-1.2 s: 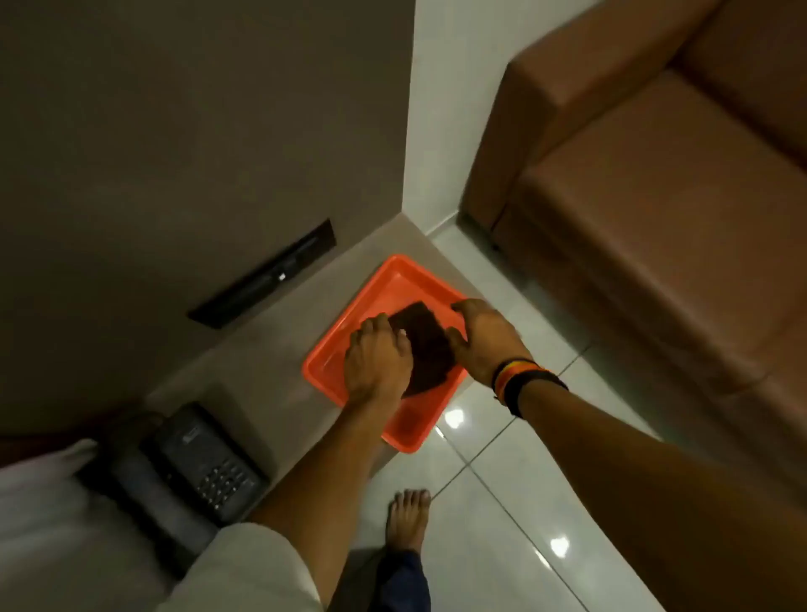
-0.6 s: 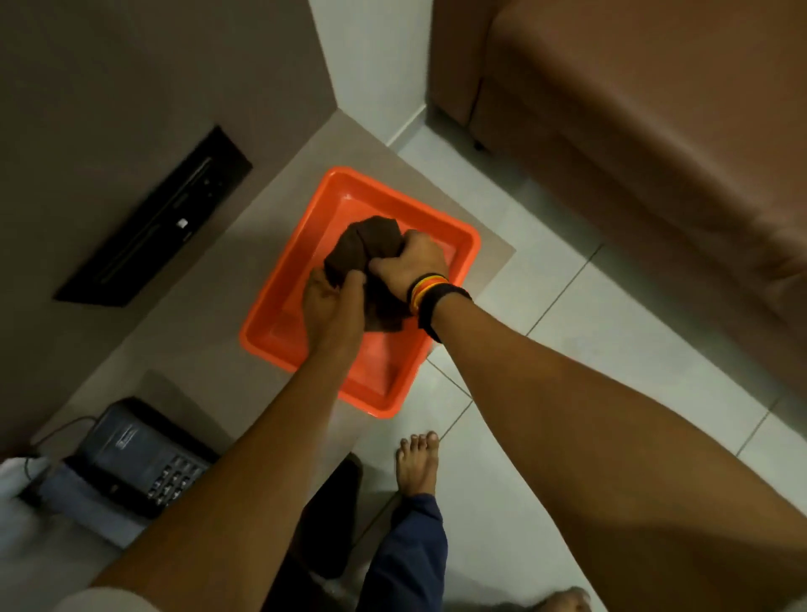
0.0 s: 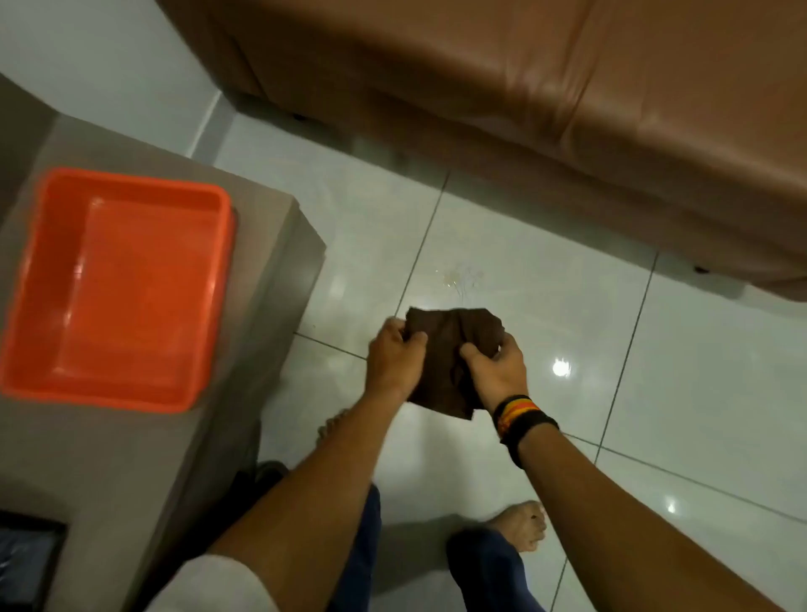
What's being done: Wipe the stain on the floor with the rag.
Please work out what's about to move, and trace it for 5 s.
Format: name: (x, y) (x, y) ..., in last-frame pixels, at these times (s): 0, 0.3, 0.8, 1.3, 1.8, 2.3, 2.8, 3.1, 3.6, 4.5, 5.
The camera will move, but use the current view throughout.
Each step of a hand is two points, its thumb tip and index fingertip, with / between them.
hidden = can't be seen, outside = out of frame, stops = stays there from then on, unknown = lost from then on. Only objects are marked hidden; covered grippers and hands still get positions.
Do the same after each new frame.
dark brown rag: (450, 358) (472, 365) (446, 330) (459, 301) (468, 290) (492, 272) (484, 292) (437, 302) (414, 303) (487, 353) (475, 380)
left hand: (422, 333)/(416, 335) (447, 362)/(433, 351) (417, 360)/(394, 286) (413, 360)/(394, 288) (413, 359)/(394, 288) (412, 360)/(390, 288) (413, 360)/(390, 289) (414, 357)/(392, 288) (387, 371)/(375, 297) (389, 364)/(391, 313) (461, 369)/(456, 364)
right hand: (464, 347)/(477, 334) (481, 362)/(505, 349) (418, 344)/(424, 321) (436, 303)/(452, 285) (445, 288)/(462, 273) (470, 261)/(492, 251) (461, 285)/(479, 271) (420, 310)/(422, 287) (393, 313)/(392, 291) (487, 358)/(498, 337) (478, 386)/(483, 386)

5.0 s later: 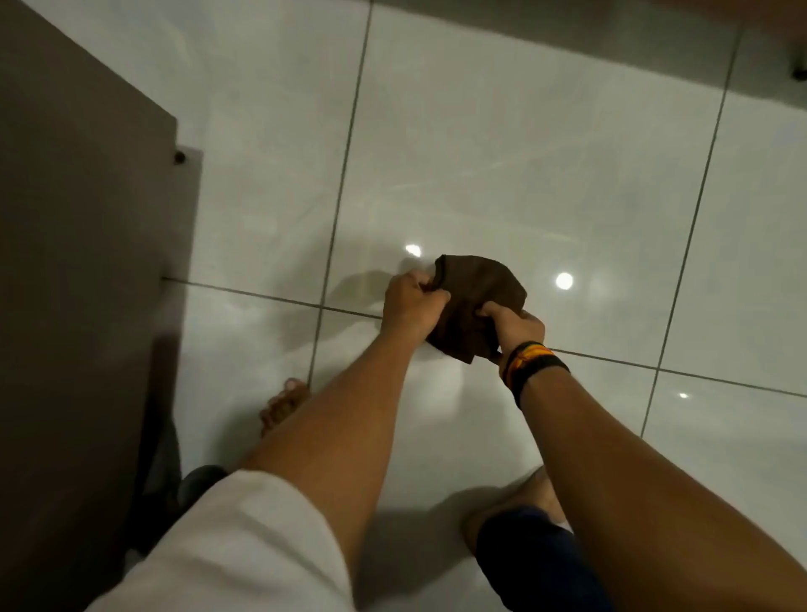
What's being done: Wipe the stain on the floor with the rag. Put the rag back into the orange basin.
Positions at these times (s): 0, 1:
dark brown rag: (472, 305) outside
left hand: (446, 293)/(438, 287) outside
right hand: (477, 314)/(486, 313) outside

